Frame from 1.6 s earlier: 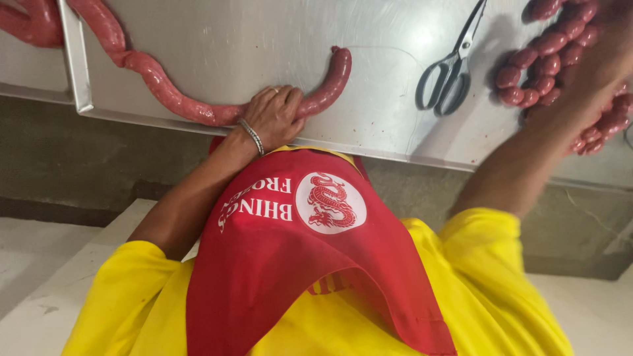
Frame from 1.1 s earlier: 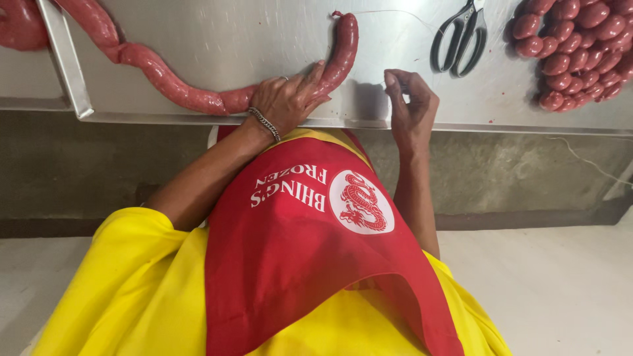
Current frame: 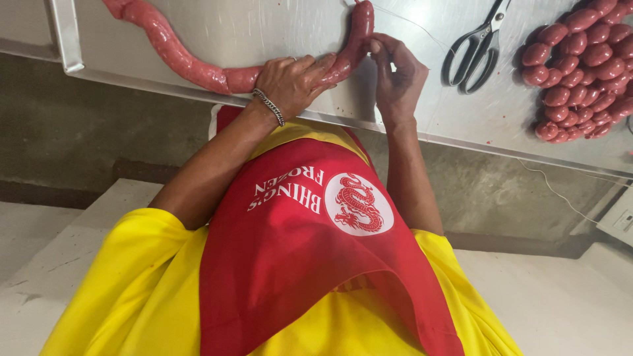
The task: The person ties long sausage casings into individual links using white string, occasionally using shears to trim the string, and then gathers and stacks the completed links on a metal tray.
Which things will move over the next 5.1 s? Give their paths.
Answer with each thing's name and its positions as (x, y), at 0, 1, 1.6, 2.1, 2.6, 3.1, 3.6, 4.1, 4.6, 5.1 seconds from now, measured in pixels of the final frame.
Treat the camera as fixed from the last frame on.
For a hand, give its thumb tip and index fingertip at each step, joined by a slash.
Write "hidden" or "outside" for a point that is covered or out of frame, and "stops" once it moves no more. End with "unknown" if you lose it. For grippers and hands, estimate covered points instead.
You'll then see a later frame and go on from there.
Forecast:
long red sausage: (213, 77) (216, 75) (212, 78) (201, 77) (197, 77) (208, 82) (190, 98) (204, 102) (199, 101) (207, 87)
white string: (420, 27) (420, 27) (420, 27) (420, 27) (420, 27) (438, 37) (508, 137) (407, 117) (474, 170) (411, 176)
left hand: (331, 85)/(332, 54) (330, 82)/(329, 52) (329, 83)/(324, 54) (327, 93)/(329, 61) (330, 96)/(330, 64) (308, 96)/(304, 72) (346, 71)/(337, 45) (365, 49)/(368, 42) (361, 51)/(353, 70) (361, 41)/(371, 59)
right hand: (375, 41)/(375, 35) (369, 60)/(369, 54) (352, 73)/(351, 65) outside unknown

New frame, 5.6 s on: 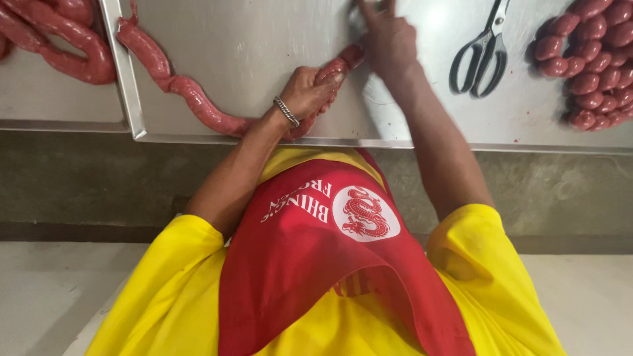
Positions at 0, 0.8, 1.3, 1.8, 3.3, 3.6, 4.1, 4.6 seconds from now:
long red sausage: (232, 126) (224, 116) (235, 118) (234, 120) (244, 116) (261, 108) (277, 120) (300, 105)
white string: (435, 124) (479, 181) (480, 112) (432, 119) (531, 164) (462, 203) (420, 111) (376, 134)
left hand: (337, 78)/(333, 93) (318, 64)/(324, 78) (323, 88)/(326, 80) (318, 70)/(318, 96) (333, 71)/(330, 100) (331, 73)/(334, 87) (331, 102)/(322, 82) (324, 81)/(323, 106)
right hand: (366, 44)/(352, 1) (442, 198)/(439, 195) (478, 78)/(474, 66) (440, 137)/(436, 135) (546, 174)/(554, 160) (425, 209)/(419, 211) (470, 105)/(473, 85) (401, 139)/(391, 132)

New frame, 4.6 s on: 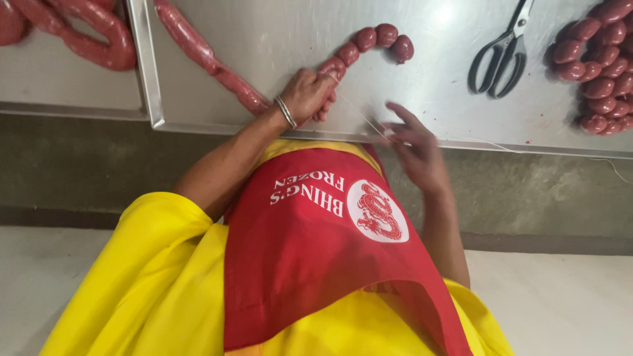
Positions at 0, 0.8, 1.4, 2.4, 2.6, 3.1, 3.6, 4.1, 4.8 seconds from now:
long red sausage: (307, 97) (315, 100) (309, 81) (321, 72) (321, 75) (320, 76) (312, 86) (324, 90) (322, 83)
white string: (381, 132) (450, 202) (412, 140) (506, 225) (459, 183) (498, 159) (406, 180) (468, 139) (433, 166)
left hand: (332, 75)/(329, 100) (332, 76)/(332, 79) (327, 82)/(326, 88) (333, 57)/(329, 83) (332, 57)/(332, 80) (332, 57)/(328, 83) (317, 65)/(311, 74) (328, 80)/(331, 95) (326, 69)/(328, 77)
right hand: (407, 138)/(398, 130) (454, 203)/(448, 204) (336, 134)/(328, 85) (541, 228)/(551, 224) (490, 160)/(511, 152) (564, 176)/(563, 169) (418, 185)/(414, 187) (399, 68)/(430, 34) (416, 189)/(412, 194)

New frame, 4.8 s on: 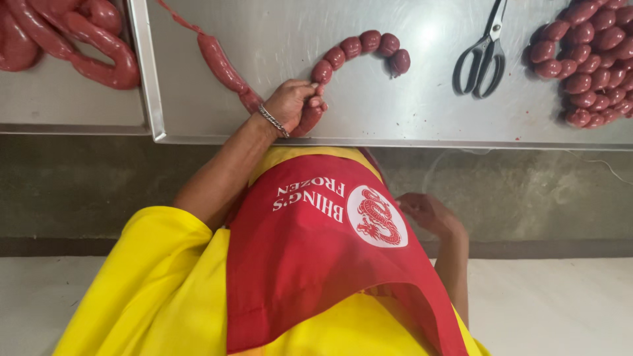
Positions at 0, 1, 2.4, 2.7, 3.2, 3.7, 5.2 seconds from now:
long red sausage: (315, 99) (320, 101) (325, 98) (331, 94) (328, 87) (316, 78) (339, 68)
white string: (430, 173) (456, 146) (451, 133) (460, 139) (432, 173) (439, 184) (435, 134)
left hand: (317, 85)/(319, 93) (319, 79)/(331, 98) (330, 109)/(330, 114) (335, 78)/(342, 101) (338, 77)/(339, 92) (324, 94)/(315, 72) (335, 84)/(333, 92)
right hand: (415, 196)/(411, 202) (361, 102)/(343, 52) (348, 83)/(346, 55) (376, 136)/(369, 116) (451, 198)/(443, 193) (444, 185)/(439, 187) (338, 98)/(320, 70)

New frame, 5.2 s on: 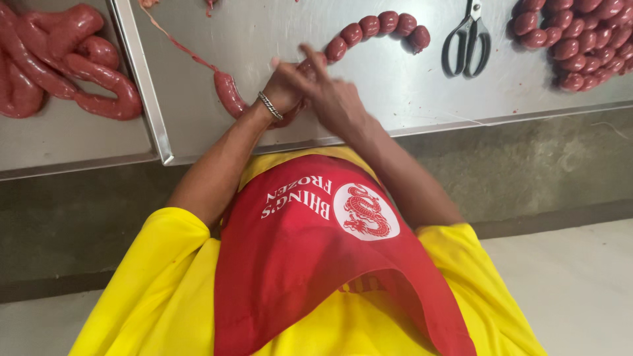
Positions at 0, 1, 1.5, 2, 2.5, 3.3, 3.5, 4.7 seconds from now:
long red sausage: (321, 61) (314, 66) (310, 62) (319, 59) (309, 43) (324, 48) (323, 38) (325, 32)
white string: (425, 116) (463, 159) (424, 125) (427, 148) (441, 125) (432, 126) (406, 137) (445, 119)
left hand: (319, 78)/(319, 87) (294, 70)/(312, 72) (303, 74)/(305, 92) (299, 74)/(305, 89) (301, 104)/(279, 66) (293, 74)/(304, 91) (296, 69)/(300, 94) (286, 79)/(289, 91)
right hand: (324, 92)/(303, 66) (441, 150)/(438, 157) (312, 115)/(302, 92) (400, 181)/(399, 175) (440, 132)/(436, 128) (327, 120)/(313, 89) (427, 124)/(426, 126) (296, 87)/(276, 64)

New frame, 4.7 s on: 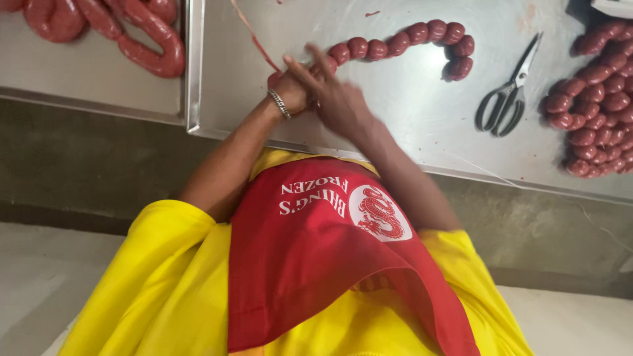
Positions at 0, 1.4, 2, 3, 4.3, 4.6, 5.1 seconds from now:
long red sausage: (377, 49) (364, 40) (372, 41) (370, 33) (362, 17) (365, 16) (373, 15)
white string: (465, 161) (436, 138) (496, 158) (504, 195) (470, 179) (464, 207) (450, 124)
left hand: (325, 82)/(324, 94) (315, 89)/(301, 85) (312, 75)/(316, 89) (299, 62)/(314, 75) (295, 67)/(300, 87) (286, 64)/(281, 73) (290, 67)/(297, 78)
right hand: (332, 92)/(319, 65) (427, 135)/(452, 116) (347, 65)/(348, 57) (406, 197)/(406, 207) (488, 193)/(485, 186) (432, 212)/(431, 206) (444, 139)/(461, 123)

